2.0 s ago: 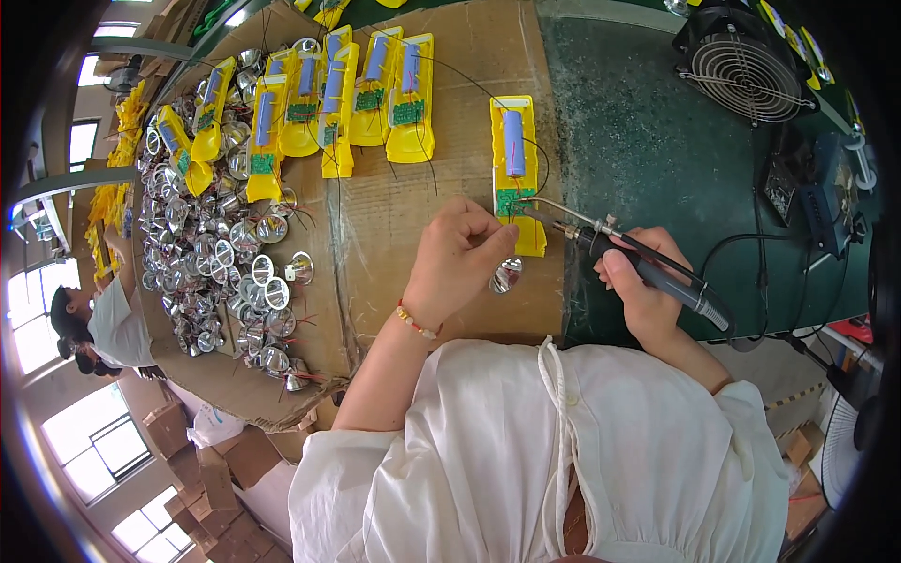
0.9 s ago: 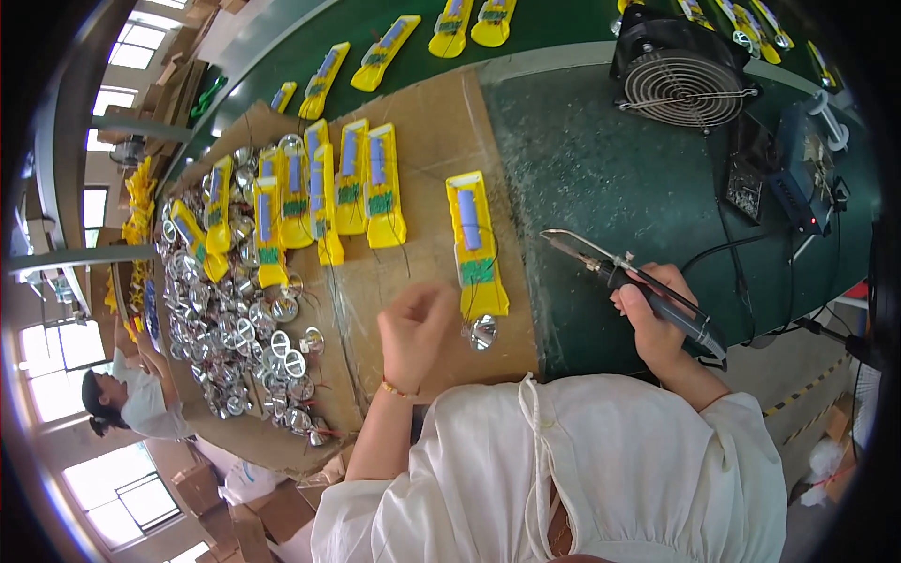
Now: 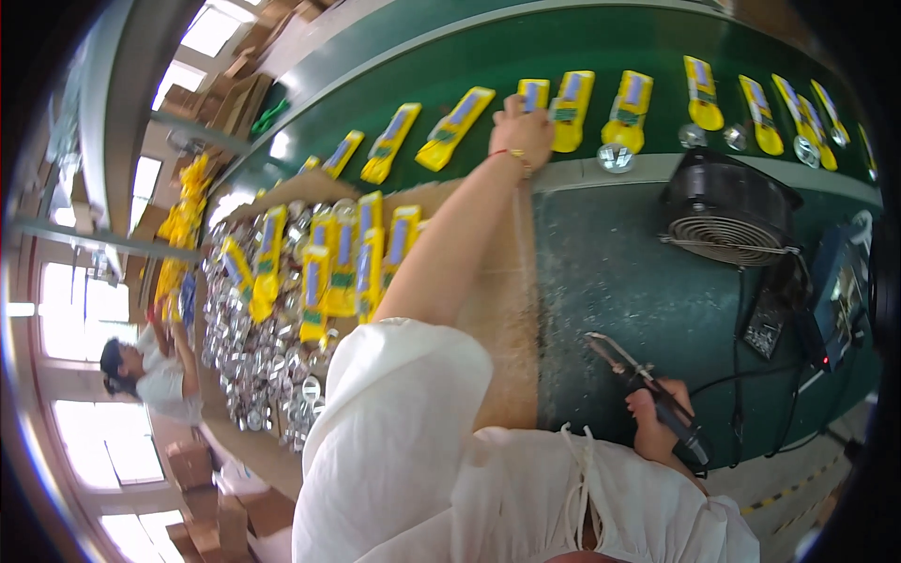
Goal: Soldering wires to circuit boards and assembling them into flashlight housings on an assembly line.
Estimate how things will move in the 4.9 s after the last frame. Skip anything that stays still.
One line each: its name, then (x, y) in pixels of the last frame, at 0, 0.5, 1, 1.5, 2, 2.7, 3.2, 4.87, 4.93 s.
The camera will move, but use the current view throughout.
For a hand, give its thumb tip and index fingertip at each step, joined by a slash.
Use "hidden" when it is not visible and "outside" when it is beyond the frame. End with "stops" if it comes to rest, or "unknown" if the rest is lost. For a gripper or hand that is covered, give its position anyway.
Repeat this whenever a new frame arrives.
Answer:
soldering iron with solder feeder: (655, 398) (682, 378) (684, 365) (688, 377) (689, 357) (684, 366) (678, 381) (603, 426) (603, 425)
yellow flashlight housing with battery: (531, 107) (467, 304) stops
heap of silver reflector cups: (260, 352) (260, 352) (260, 330) (287, 301) (286, 356) (268, 377) (284, 366) stops
left hand: (546, 126)/(543, 121) (486, 356)/(469, 334) (218, 279)/(198, 281) (232, 282)/(232, 275) (259, 320)/(266, 316) (307, 399)/(268, 410) (393, 381)/(348, 367) (497, 367)/(492, 367) (497, 366)/(492, 366)
right hand: (637, 391)/(649, 385) (671, 366)/(670, 359) (686, 360)/(682, 355) (689, 365)/(685, 364) (696, 355)/(693, 343) (687, 360)/(679, 349) (675, 372)/(669, 361) (573, 410)/(586, 401) (573, 410)/(587, 402)

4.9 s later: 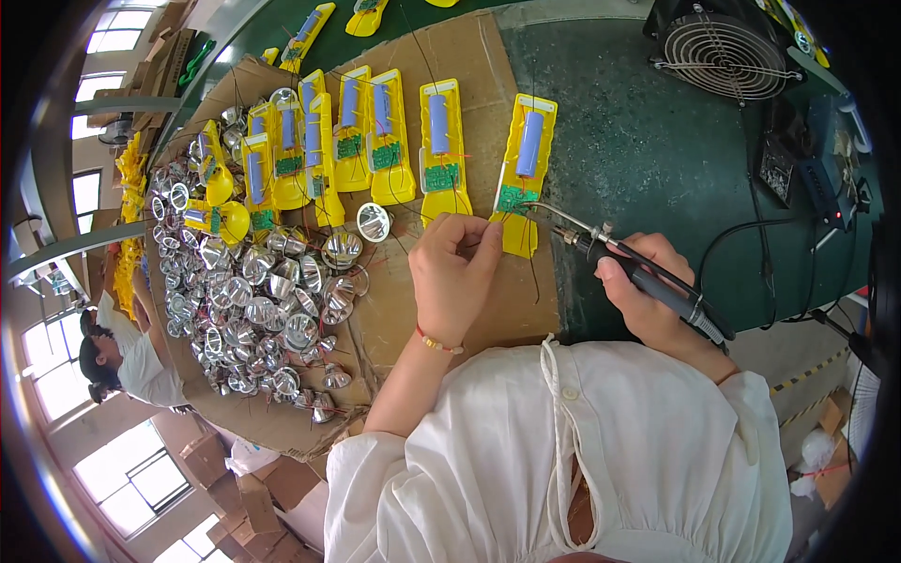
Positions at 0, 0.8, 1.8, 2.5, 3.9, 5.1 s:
soldering iron with solder feeder: (642, 274) (646, 267) (682, 260) (712, 250) (701, 227) (690, 252)
yellow flashlight housing with battery: (524, 173) (524, 173) (528, 174) outside stops
yellow flashlight housing with battery: (443, 151) (443, 151) (443, 151) (443, 151) (410, 98) (211, 166)
yellow flashlight housing with battery: (389, 137) (389, 137) (389, 137) (389, 137) (351, 80) (190, 185)
yellow flashlight housing with battery: outside outside outside outside outside (503, 2)
silver reflector cup with wires: hidden hidden (501, 290) outside stops
left hand: (494, 226)/(487, 228) (498, 217)/(490, 221) (499, 223)/(489, 226) (512, 70)/(477, 10) (430, 140)/(371, 109) (523, 17)/outside
right hand: (603, 261)/(615, 249) (607, 251)/(616, 239) (661, 248)/(667, 234) (697, 240)/(704, 231) (694, 221)/(693, 213) (669, 241)/(678, 236)

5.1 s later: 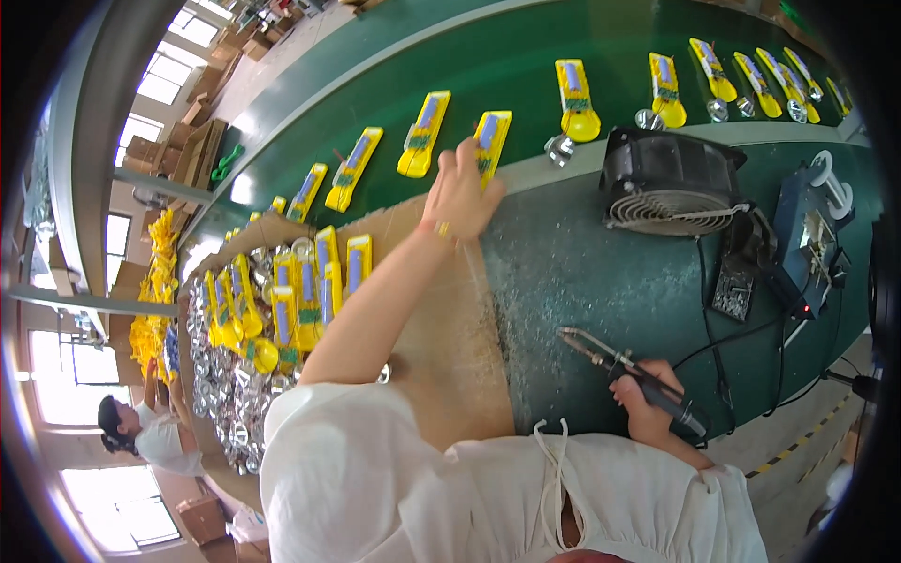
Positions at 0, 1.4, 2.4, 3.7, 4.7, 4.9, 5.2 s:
soldering iron with solder feeder: (641, 383) (560, 397) (611, 365) (565, 388) (625, 370) (621, 374) (628, 357)
yellow flashlight housing with battery: (489, 148) (555, 116) stops
yellow flashlight housing with battery: (424, 132) (424, 132) (424, 132) (424, 132) (424, 132) (483, 115) (455, 280)
left hand: (496, 181)/(475, 141) (456, 356)/(451, 356) (454, 376)/(441, 359) (451, 362)/(446, 364) (490, 121)/(463, 120) (472, 139)/(459, 149) (446, 317)/(440, 319)
right hand: (620, 377)/(631, 369) (528, 391)/(537, 378) (593, 361)/(605, 347) (540, 377)/(549, 366) (593, 362)/(605, 355) (592, 363)/(606, 359) (607, 351)/(616, 344)

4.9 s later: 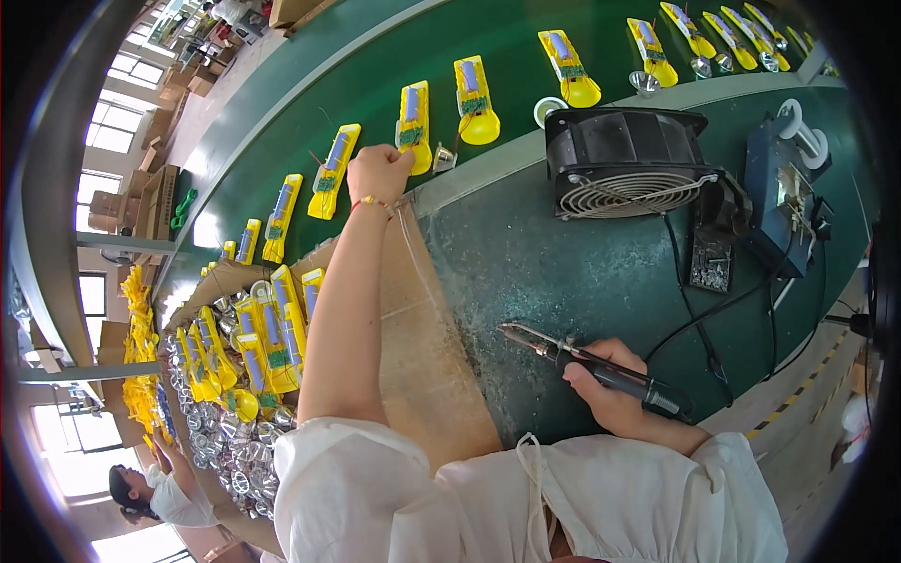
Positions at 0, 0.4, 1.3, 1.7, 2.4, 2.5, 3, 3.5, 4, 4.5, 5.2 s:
soldering iron with solder feeder: (602, 370) (607, 351) (603, 394) (586, 405) (554, 424) (552, 424) (552, 421) (574, 425) (579, 429) (557, 431) (574, 430)
yellow flashlight housing with battery: (412, 127) (439, 274) (475, 331) (454, 348) (444, 369) stops
left hand: (411, 151)/(401, 163) (412, 341)/(406, 344) (430, 394)/(428, 391) (439, 400)/(435, 402) (441, 400)/(434, 400) (439, 400)/(432, 402) (438, 396)/(431, 401) (438, 395)/(433, 401) (442, 431)/(435, 424) (445, 406)/(439, 402) (444, 404)/(440, 400)
right hand: (569, 365)/(584, 357) (584, 349)/(592, 340) (581, 385)/(589, 373) (562, 400)/(572, 387) (517, 421)/(528, 410) (515, 421)/(526, 410) (513, 418)/(524, 408) (540, 422)/(553, 408) (542, 426)/(553, 409) (522, 428)/(534, 416) (537, 422)/(548, 410)

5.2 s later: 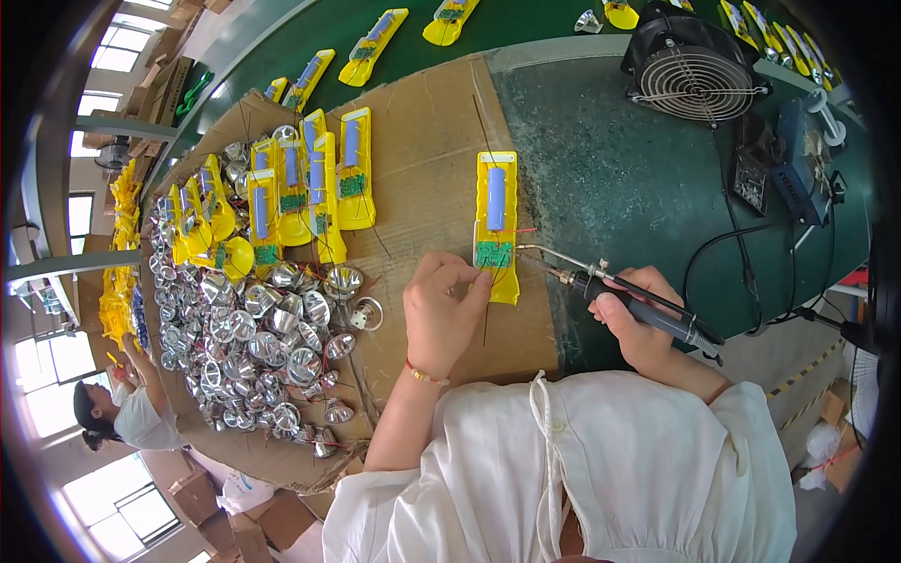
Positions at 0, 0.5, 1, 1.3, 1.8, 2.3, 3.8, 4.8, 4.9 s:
soldering iron with solder feeder: (636, 305) (667, 281) (651, 272) (663, 252) (653, 279) (611, 280) (653, 235) (618, 274) (615, 268)
yellow flashlight housing with battery: (496, 227) (520, 134) (610, 6) stops
yellow flashlight housing with battery: (450, 17) (450, 17) (448, 30) (468, 186) (473, 197) stops
silver reflector cup with wires: (459, 290) (520, 202) (532, 27) stops
silver reflector cup with wires: hidden hidden hidden (343, 278) hidden hidden (398, 290) hidden hidden
left hand: (484, 275)/(479, 271) (490, 172)/(482, 179) (459, 58)/(441, 37) (504, 236)/(472, 200) (361, 279)/(360, 278) (451, 246)/(451, 246) (463, 238)/(459, 247) stops
right hand: (599, 293)/(608, 283) (633, 268)/(641, 261) (621, 263)/(630, 257) (645, 245)/(650, 237) (633, 273)/(642, 260) (569, 277)/(582, 260) (624, 229)/(634, 211) (583, 267)/(592, 251) (577, 263)/(586, 247)

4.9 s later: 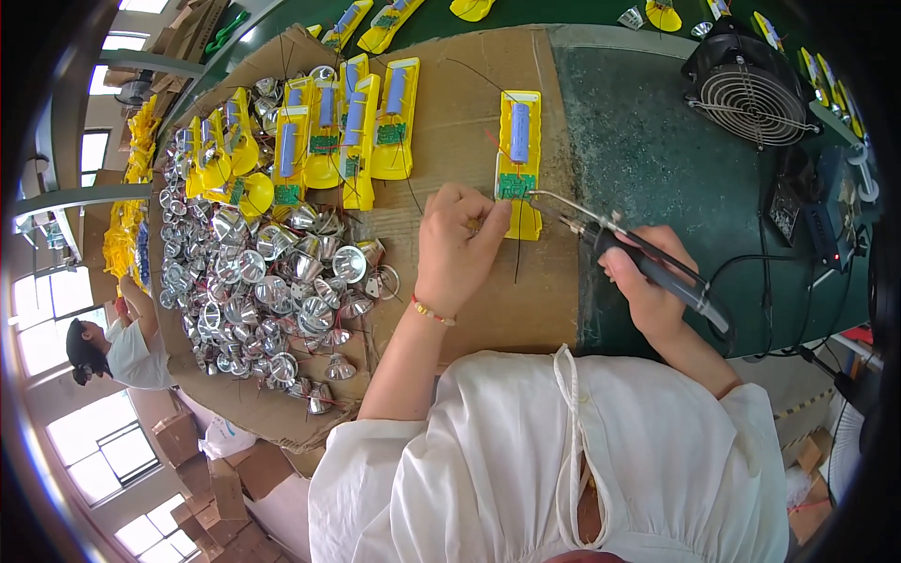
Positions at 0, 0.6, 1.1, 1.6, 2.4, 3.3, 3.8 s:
soldering iron with solder feeder: (650, 265) (641, 238) (655, 243) (695, 262) (696, 261) (689, 271) (682, 294)
yellow flashlight housing with battery: outside outside outside outside (515, 36) (519, 199) (519, 199)
silver reflector cup with wires: hidden hidden hidden hidden hidden (379, 283) (446, 265)
left hand: (498, 207)/(494, 212) (507, 212)/(500, 220) (507, 209)/(497, 218) (485, 202)/(483, 215) (511, 73)/(490, 43) (375, 288)/(383, 272) (355, 249)/(360, 237)
right hand: (614, 252)/(624, 238) (603, 221)/(608, 218) (623, 222)/(626, 215) (679, 250)/(683, 243) (669, 240)/(673, 238) (671, 256)/(672, 246) (658, 276)/(664, 265)

